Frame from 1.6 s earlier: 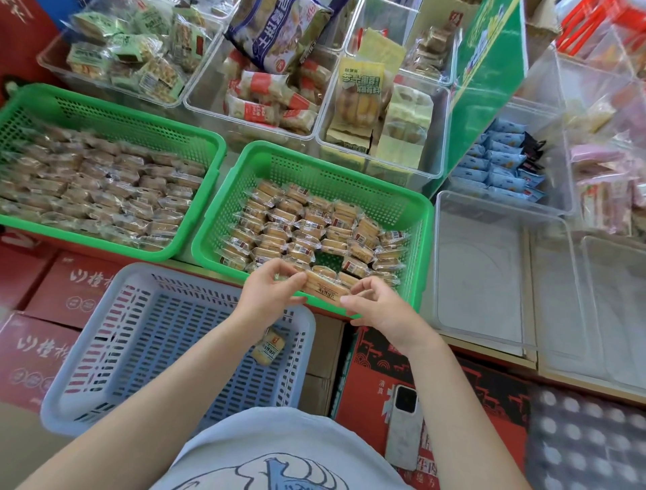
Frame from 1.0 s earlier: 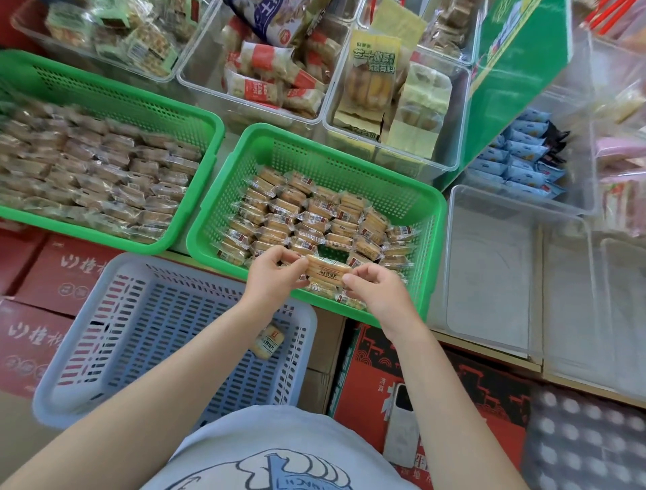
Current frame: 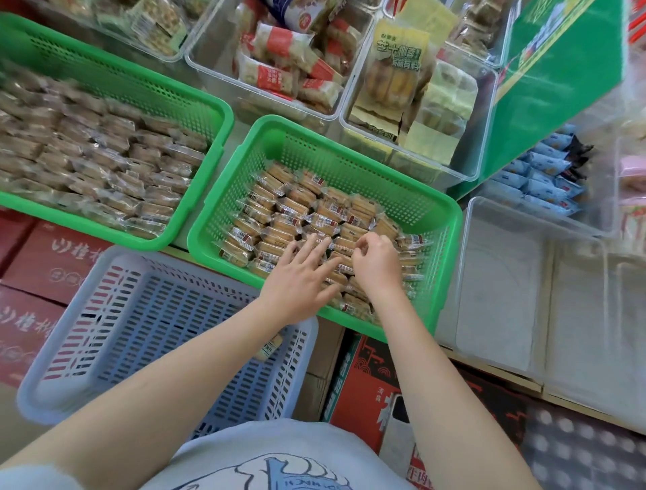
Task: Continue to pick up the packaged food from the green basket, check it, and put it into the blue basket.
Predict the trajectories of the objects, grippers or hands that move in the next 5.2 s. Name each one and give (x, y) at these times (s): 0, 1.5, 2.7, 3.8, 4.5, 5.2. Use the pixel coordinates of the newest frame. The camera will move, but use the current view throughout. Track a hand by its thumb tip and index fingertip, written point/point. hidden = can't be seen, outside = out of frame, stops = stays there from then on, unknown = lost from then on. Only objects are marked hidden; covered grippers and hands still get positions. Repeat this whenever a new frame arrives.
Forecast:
clear-wrapped cracker packet: (345, 245) (339, 266) (355, 365) (348, 343) (336, 303) (351, 249)
left hand: (341, 281)/(339, 251) (328, 262)/(333, 252) (318, 353)/(338, 341) (317, 360)/(306, 354) (311, 289)/(308, 298) (317, 265)/(314, 243)
right hand: (362, 246)/(360, 249) (376, 268)/(352, 273) (412, 333)/(385, 350) (389, 328)/(383, 332) (352, 308)/(361, 316) (363, 249)/(363, 258)

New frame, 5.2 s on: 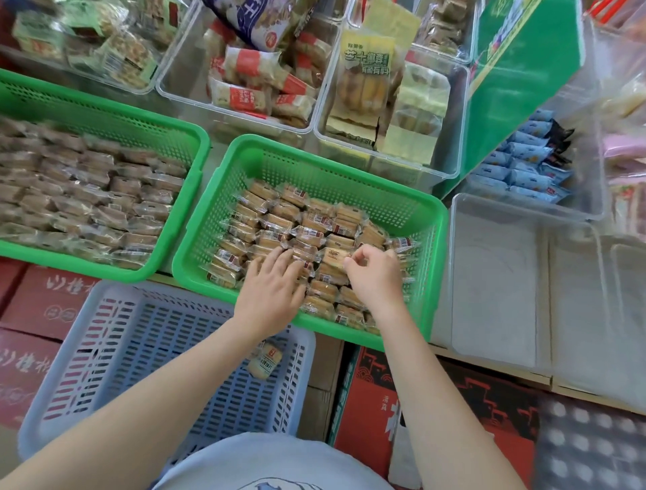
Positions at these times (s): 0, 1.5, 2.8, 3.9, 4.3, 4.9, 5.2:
clear-wrapped cracker packet: (340, 242) (355, 231) (315, 376) (321, 351) (326, 311) (335, 273) (338, 260)
left hand: (304, 279)/(300, 256) (334, 273)/(328, 245) (279, 346)/(296, 355) (293, 345)/(290, 347) (302, 301)/(300, 306) (309, 264)/(308, 261) (308, 253)/(311, 249)
right hand: (348, 258)/(350, 267) (385, 229)/(381, 230) (353, 350)/(341, 347) (346, 338)/(346, 346) (347, 316)/(351, 320) (355, 263)/(341, 273) (356, 257)/(355, 261)

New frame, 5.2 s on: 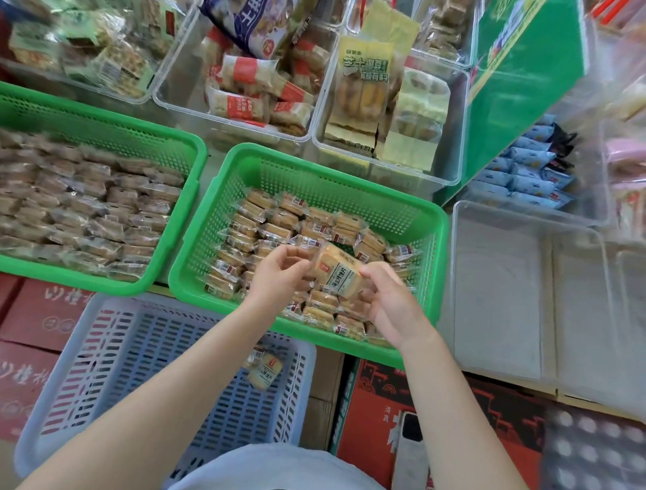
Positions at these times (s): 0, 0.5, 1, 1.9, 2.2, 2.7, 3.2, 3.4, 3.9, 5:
clear-wrapped cracker packet: (337, 271) (337, 247) (331, 249) hidden hidden hidden hidden hidden (337, 283) (337, 283)
clear-wrapped cracker packet: hidden hidden hidden hidden hidden (363, 230) (348, 326) (346, 342) (332, 365) (322, 385)
left hand: (306, 264)/(310, 260) (321, 277)/(316, 245) (320, 276)/(314, 243) (337, 268)/(338, 239) (337, 268)/(339, 239) (327, 244)/(331, 239) (316, 308)/(338, 299) (311, 330)/(334, 328) (325, 387)/(316, 323) (305, 379)/(311, 363)
right hand: (356, 268)/(355, 272) (335, 242)/(347, 238) (326, 252)/(339, 241) (348, 244)/(354, 236) (355, 241)/(349, 237) (399, 231)/(394, 233) (375, 292)/(360, 297) (381, 311)/(358, 297) (352, 344)/(352, 349) (358, 358)/(353, 343)

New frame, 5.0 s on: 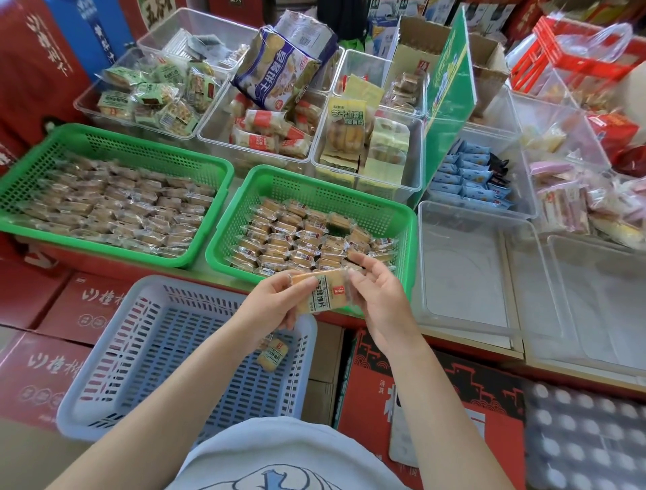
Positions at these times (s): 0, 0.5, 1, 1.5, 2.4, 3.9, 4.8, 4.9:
clear-wrapped cracker packet: (325, 290) (336, 288) (337, 281) (338, 251) (329, 229) hidden hidden hidden
clear-wrapped cracker packet: hidden hidden hidden hidden hidden (347, 254) (340, 278) (341, 277)
left hand: (314, 276)/(317, 279) (306, 277)/(314, 272) (308, 270)/(313, 270) (305, 238)/(307, 242) (330, 230)/(328, 216) (326, 242)/(337, 242) (310, 264)/(312, 268) (311, 261)/(313, 264)
right hand: (348, 271)/(344, 262) (355, 274)/(351, 271) (354, 267)/(351, 263) (346, 245)/(354, 241) (336, 233)/(336, 230) (362, 228)/(350, 240) (372, 250)/(368, 264) (373, 249)/(368, 263)

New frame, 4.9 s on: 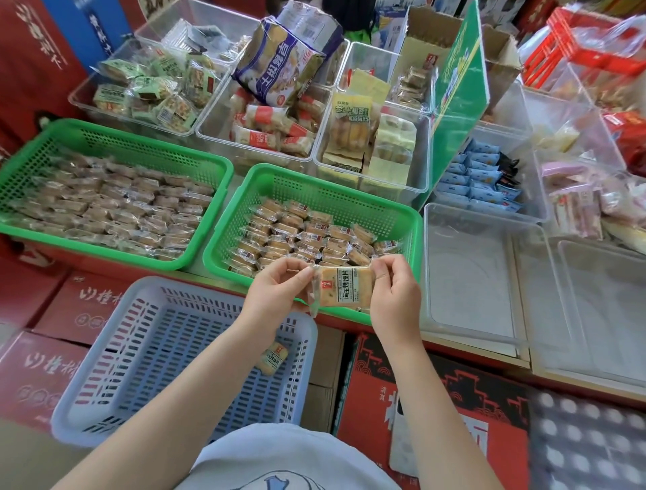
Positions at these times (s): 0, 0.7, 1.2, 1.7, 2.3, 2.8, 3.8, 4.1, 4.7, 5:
clear-wrapped cracker packet: (342, 287) (351, 260) (352, 223) (339, 219) (339, 222) (339, 222) hidden hidden hidden hidden
clear-wrapped cracker packet: hidden hidden hidden (305, 244) (305, 244) (275, 264) (269, 277) (263, 293) (250, 324) (232, 335)
left hand: (311, 270)/(313, 274) (306, 257)/(312, 253) (319, 244)/(311, 231) (309, 263)/(305, 243) (278, 284)/(272, 281) (251, 309)/(260, 271) (303, 289)/(302, 271) (273, 275)/(297, 275) (266, 305)/(272, 301) (256, 298)/(260, 301)
right hand: (377, 259)/(371, 273) (386, 248)/(376, 255) (357, 221)/(360, 220) (351, 222)/(344, 215) (305, 282)/(311, 288) (306, 283)/(307, 287) (324, 250)/(311, 266) (322, 253)/(325, 265) (332, 272)/(331, 283) (318, 273)/(321, 298)

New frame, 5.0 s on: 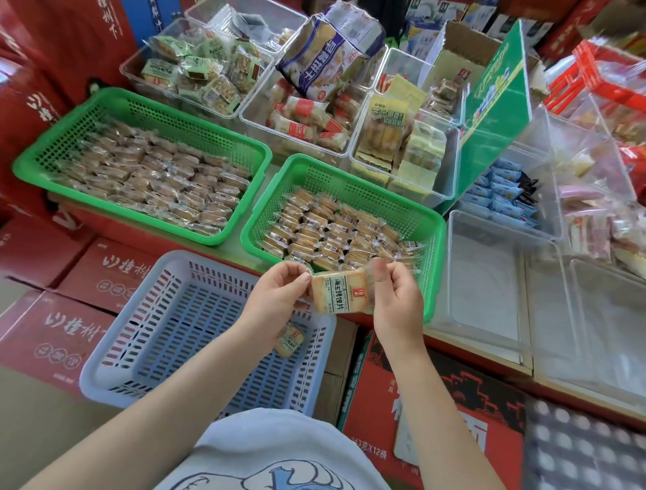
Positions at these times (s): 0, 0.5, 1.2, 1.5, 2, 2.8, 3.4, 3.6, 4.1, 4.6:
clear-wrapped cracker packet: (341, 292) (355, 277) (371, 234) (346, 229) (326, 236) hidden hidden hidden hidden hidden
clear-wrapped cracker packet: hidden hidden hidden hidden hidden (325, 255) (345, 248) (327, 264) (347, 292) (349, 259)
left hand: (306, 276)/(311, 279) (326, 284)/(327, 267) (322, 258)/(320, 246) (310, 268)/(300, 261) (311, 264)/(299, 259) (326, 265)/(320, 266) (315, 226)/(316, 238) (343, 236)/(338, 240) (342, 263)/(336, 263) (326, 252)/(325, 256)
right hand: (372, 258)/(368, 283) (389, 260)/(378, 277) (364, 260)/(370, 252) (339, 269)/(348, 257) (320, 268)/(326, 265) (333, 259)/(331, 256) (366, 234)/(366, 233) (345, 242)/(345, 245) (355, 262)/(360, 263) (362, 270)/(364, 259)

